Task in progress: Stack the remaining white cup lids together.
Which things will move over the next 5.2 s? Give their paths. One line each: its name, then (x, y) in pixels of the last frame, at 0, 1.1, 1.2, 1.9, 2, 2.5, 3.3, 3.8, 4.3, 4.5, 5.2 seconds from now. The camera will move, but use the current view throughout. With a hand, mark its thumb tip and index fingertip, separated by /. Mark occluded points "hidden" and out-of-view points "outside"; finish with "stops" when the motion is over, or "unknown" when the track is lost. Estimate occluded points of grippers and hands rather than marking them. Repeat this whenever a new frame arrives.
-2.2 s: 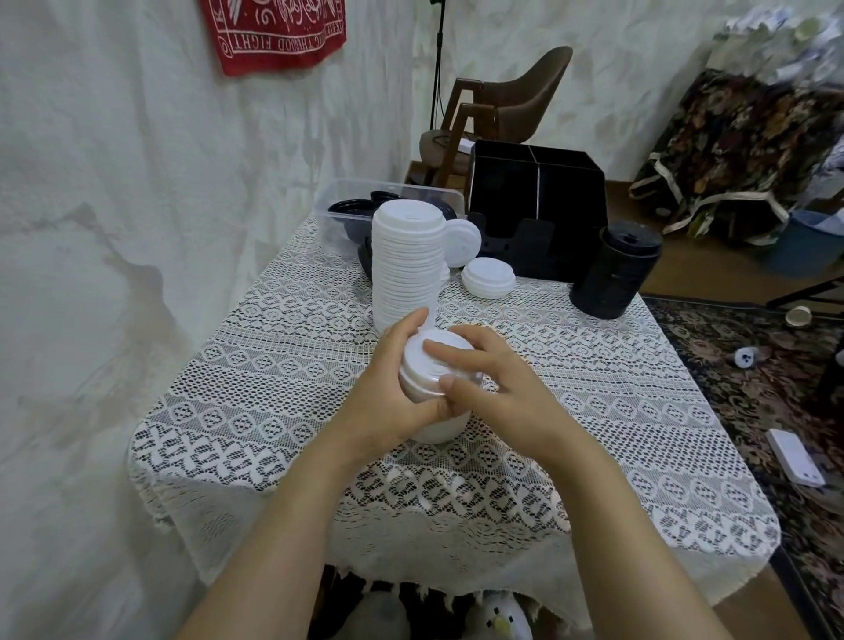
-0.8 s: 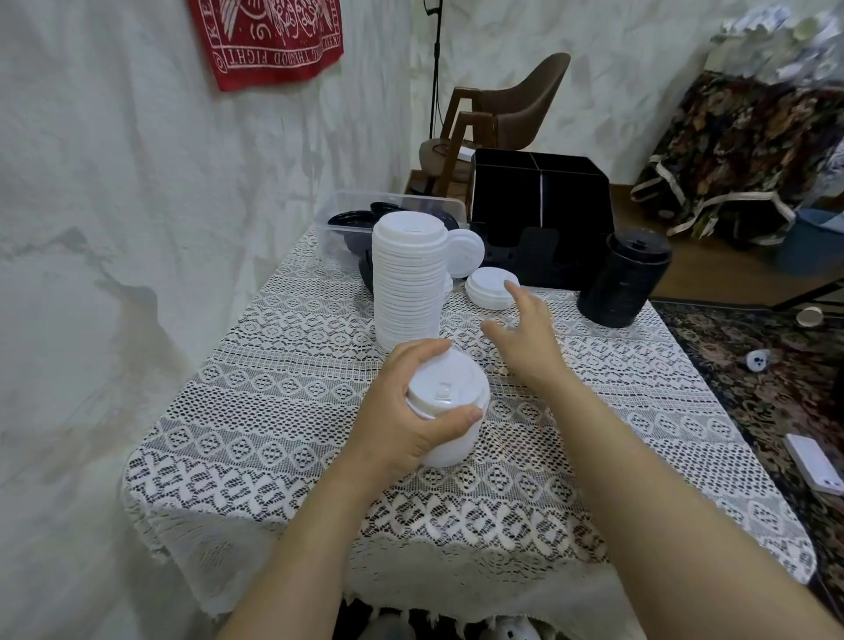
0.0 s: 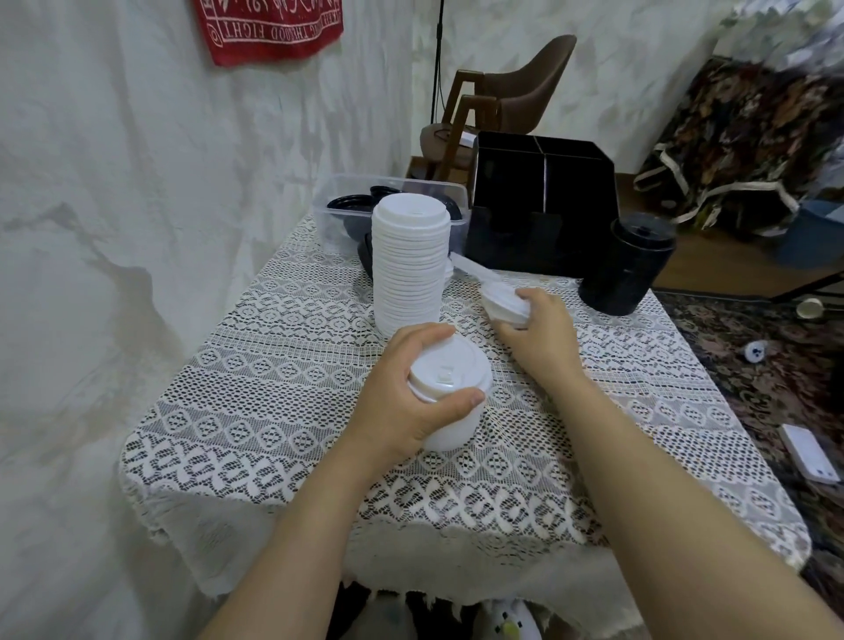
short stack of white cup lids: (448, 393) (451, 394) (452, 394) (452, 394) (452, 394) (452, 395) (446, 413) (444, 414) (448, 409) (450, 411) (452, 396)
white cup lid: (506, 298) (534, 379) (535, 375) (533, 372) (537, 371) (541, 370) (457, 367) (449, 375) (454, 377) stops
white cup lid: (504, 311) (538, 403) (516, 367) (516, 367) (516, 367) (516, 367) (516, 367) (516, 367) (516, 367) (516, 367) (504, 347)
left hand: (487, 397)/(459, 333) (483, 395)/(462, 329) (488, 395)/(463, 330) (481, 392)/(462, 331) (485, 393)/(462, 331) (482, 394)/(462, 332) (487, 425)/(425, 305) (473, 422)/(429, 305) (489, 383)/(441, 300) (494, 391)/(450, 308) (480, 394)/(453, 323)
right hand: (497, 320)/(518, 289) (525, 363)/(550, 333) (532, 359)/(543, 328) (493, 379)/(549, 312) (503, 383)/(545, 307) (501, 381)/(557, 314) (426, 393)/(443, 328) (423, 398)/(435, 338) (475, 356)/(431, 336) (474, 352)/(434, 334) (506, 367)/(506, 361)

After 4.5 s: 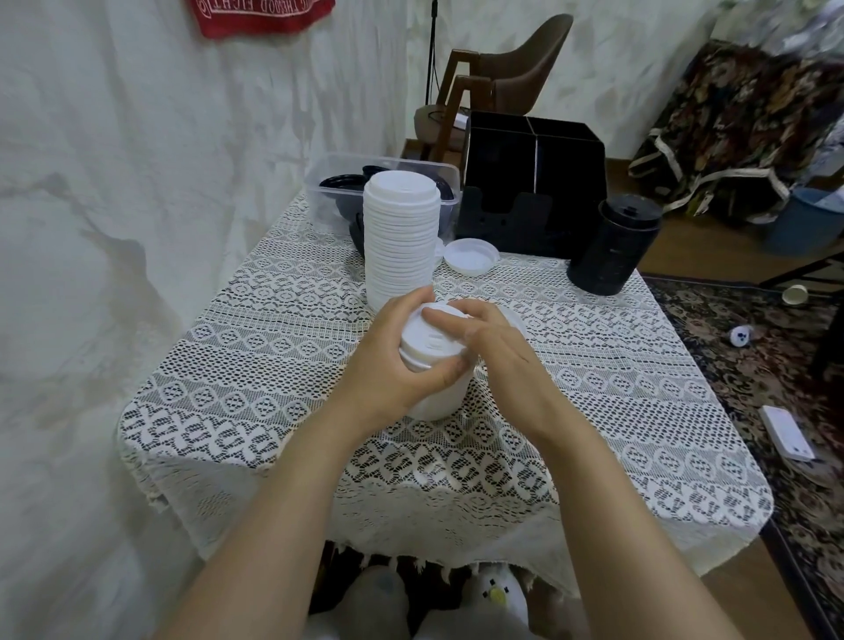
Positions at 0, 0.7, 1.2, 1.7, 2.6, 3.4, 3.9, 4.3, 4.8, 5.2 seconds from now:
short stack of white cup lids: (437, 380) (439, 366) (440, 364) (438, 361) (430, 381) (436, 373) (437, 370) (437, 361) stops
white cup lid: (513, 321) (489, 320) (520, 354) (528, 309) (433, 331) stops
white cup lid: (471, 257) (471, 257) (471, 257) (471, 257) (471, 257) (471, 257) (471, 257) (471, 257) (472, 267) (500, 327)
left hand: (478, 360)/(438, 283) (466, 363)/(441, 297) (465, 363)/(440, 298) (473, 365)/(442, 295) (461, 395)/(427, 278) (473, 358)/(442, 284) stops
right hand: (459, 323)/(423, 307) (493, 343)/(493, 338) (561, 329)/(573, 309) (501, 322)/(529, 281) (419, 365)/(424, 302) (430, 386)/(437, 296) (447, 382)/(434, 303) (479, 297)/(485, 266) (478, 284)/(483, 289) (527, 321)/(519, 313)

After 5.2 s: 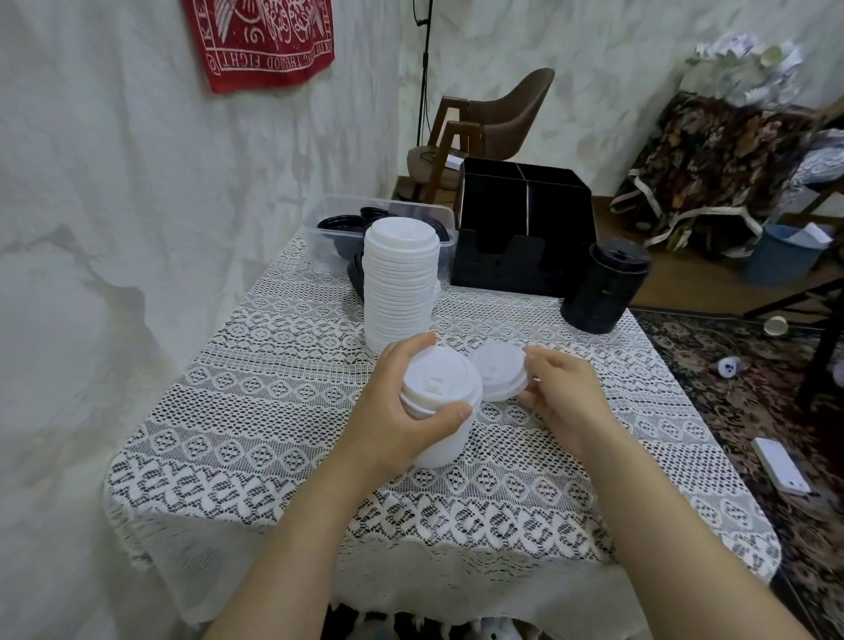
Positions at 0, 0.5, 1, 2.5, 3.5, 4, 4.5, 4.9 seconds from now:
tall stack of white cup lids: (400, 285) (400, 285) (400, 285) (400, 285) (351, 284) stops
white cup lid: (500, 369) (500, 382) (461, 343) (442, 374) (435, 365) stops
white cup lid: hidden hidden hidden hidden (414, 281) (413, 283) (414, 287) (488, 322)
white cup lid: hidden hidden hidden hidden (414, 290) (412, 291) (409, 292) (483, 322)
white cup lid: hidden hidden hidden hidden (414, 296) (411, 299) (408, 299) (484, 329)
white cup lid: hidden hidden hidden hidden (414, 303) (410, 306) (406, 304) (483, 331)
left hand: (472, 407)/(442, 335) (472, 410)/(442, 337) (477, 427)/(430, 331) (475, 420)/(442, 341) stops
right hand: (525, 362)/(517, 353) (480, 410)/(502, 346) (445, 374)/(459, 306) (489, 352)/(484, 318) (395, 318)/(369, 322) (410, 313)/(422, 262) (411, 314)/(415, 275) (508, 308)/(495, 315)

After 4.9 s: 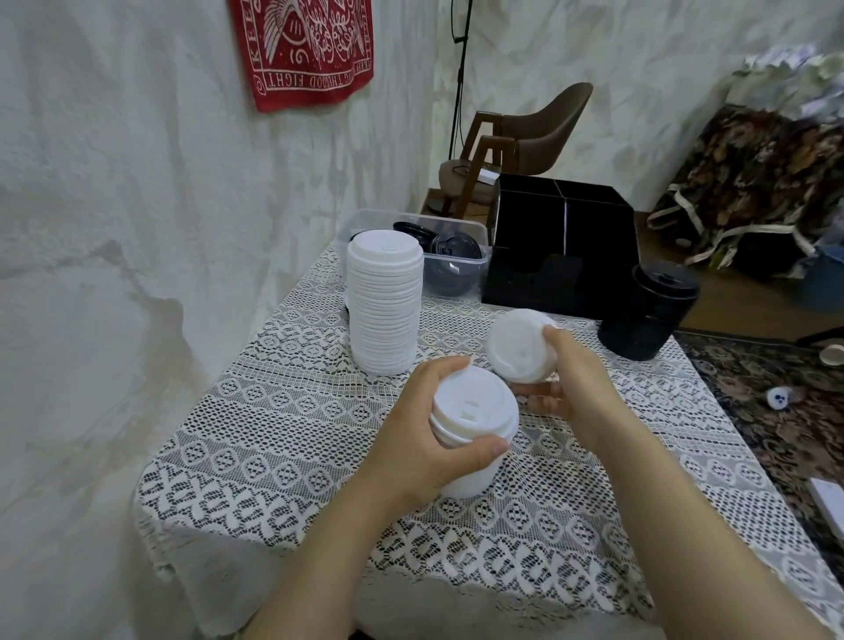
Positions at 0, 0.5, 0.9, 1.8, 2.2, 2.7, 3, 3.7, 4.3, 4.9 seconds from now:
white cup lid: (522, 346) (561, 373) (558, 376) (523, 356) (471, 398) (479, 402) (479, 402) (480, 402) (481, 403) (472, 399)
white cup lid: (521, 350) (552, 380) (565, 389) (565, 389) (565, 389) (565, 389) (565, 389) (565, 404) (577, 403) (607, 393)
white cup lid: (520, 354) (535, 383) stops
white cup lid: (520, 358) (531, 392) (537, 398) stops
left hand: (512, 452)/(477, 364) (507, 448)/(477, 362) (515, 446)/(476, 361) (517, 467)/(471, 354) (509, 468)/(455, 339) (523, 426)/(496, 364) (513, 432)/(496, 375) (507, 429)/(497, 376) (508, 436)/(497, 378) (507, 452)/(462, 350)
right hand: (544, 331)/(530, 337) (547, 385)/(576, 335) (535, 386)/(550, 344) (502, 392)/(511, 331) (459, 437)/(449, 383) (522, 422)/(496, 352) (540, 399)/(569, 351) (521, 426)/(553, 358) (530, 423)/(558, 354) (511, 382)/(523, 325)

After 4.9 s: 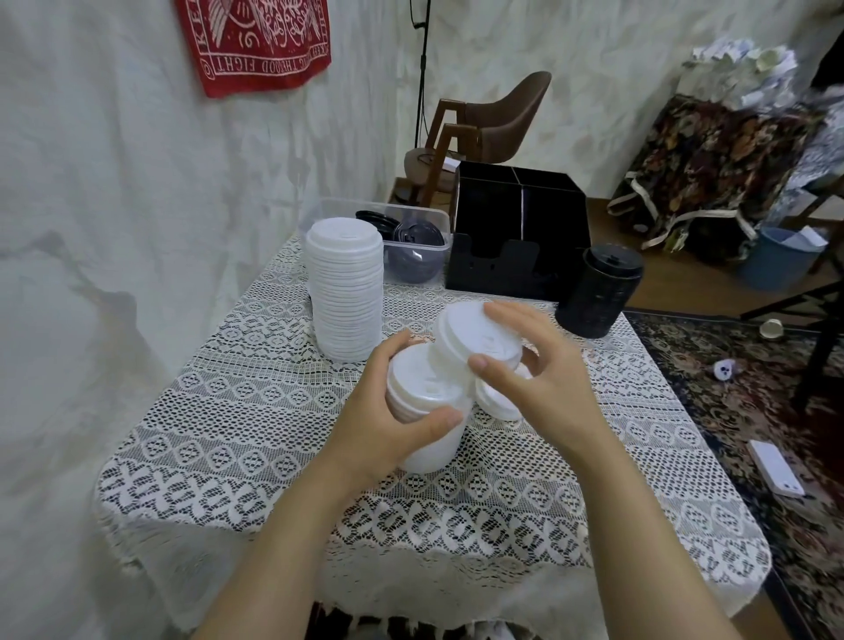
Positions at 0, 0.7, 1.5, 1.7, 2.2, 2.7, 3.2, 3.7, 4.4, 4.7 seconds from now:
white cup lid: (479, 335) (402, 379) (427, 384) (437, 383) (439, 385) (441, 386) (439, 389) hidden hidden hidden
white cup lid: (502, 395) (503, 388) (504, 383) (503, 384) (500, 384) (504, 383) (506, 348) (437, 364) (432, 370) (434, 375)
left hand: (462, 424)/(421, 333) (469, 437)/(423, 340) (466, 402)/(439, 343) (466, 401)/(439, 343) (464, 400)/(438, 343) (462, 401)/(438, 343) (466, 412)/(439, 346) (466, 429)/(410, 323) (474, 431)/(422, 316) (472, 401)/(448, 342)
right hand: (464, 359)/(477, 307) (406, 405)/(407, 359) (502, 396)/(518, 337) (477, 413)/(510, 345) (472, 415)/(509, 345) (479, 418)/(508, 351) (484, 378)/(519, 312) (416, 398)/(421, 330) (435, 387)/(426, 335) (453, 372)/(433, 337)

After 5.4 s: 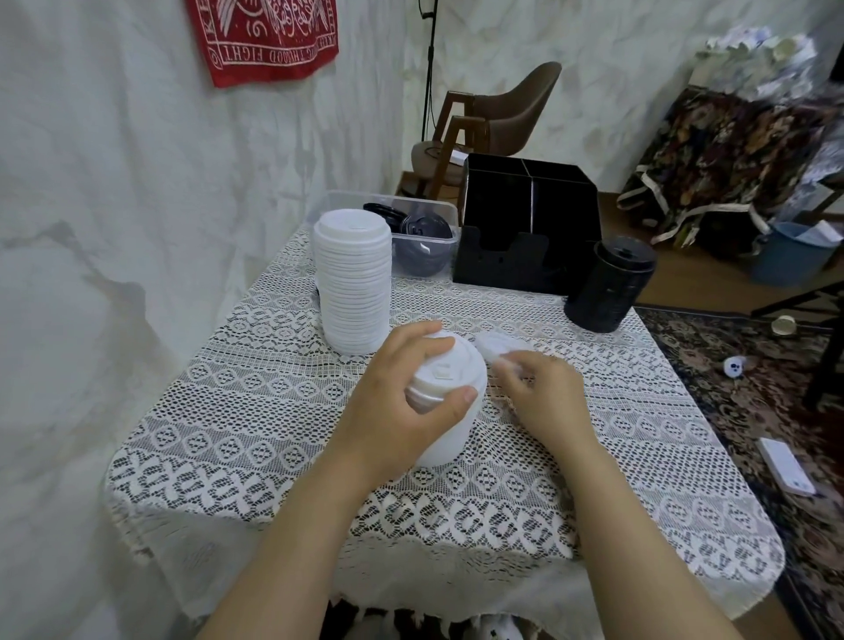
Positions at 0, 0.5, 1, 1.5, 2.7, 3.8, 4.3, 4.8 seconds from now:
short stack of white cup lids: (444, 402) (445, 403) (446, 402) (443, 401) (440, 406) (435, 400) (469, 376) (532, 307)
white cup lid: (501, 350) (522, 367) (525, 372) (494, 317) (439, 359) (442, 365) (488, 337) (557, 264)
left hand: (472, 391)/(460, 344) (473, 391)/(461, 343) (473, 391)/(459, 343) (483, 406)/(445, 324) (425, 349)/(444, 325) (439, 476)/(414, 355) (478, 445)/(449, 341) (538, 363)/(516, 297)
right hand: (496, 364)/(497, 363) (554, 361)/(537, 366) (506, 389)/(531, 335) (474, 347)/(488, 283) (456, 342)/(428, 316) (422, 437)/(435, 339) (457, 412)/(485, 312) (525, 323)/(551, 268)

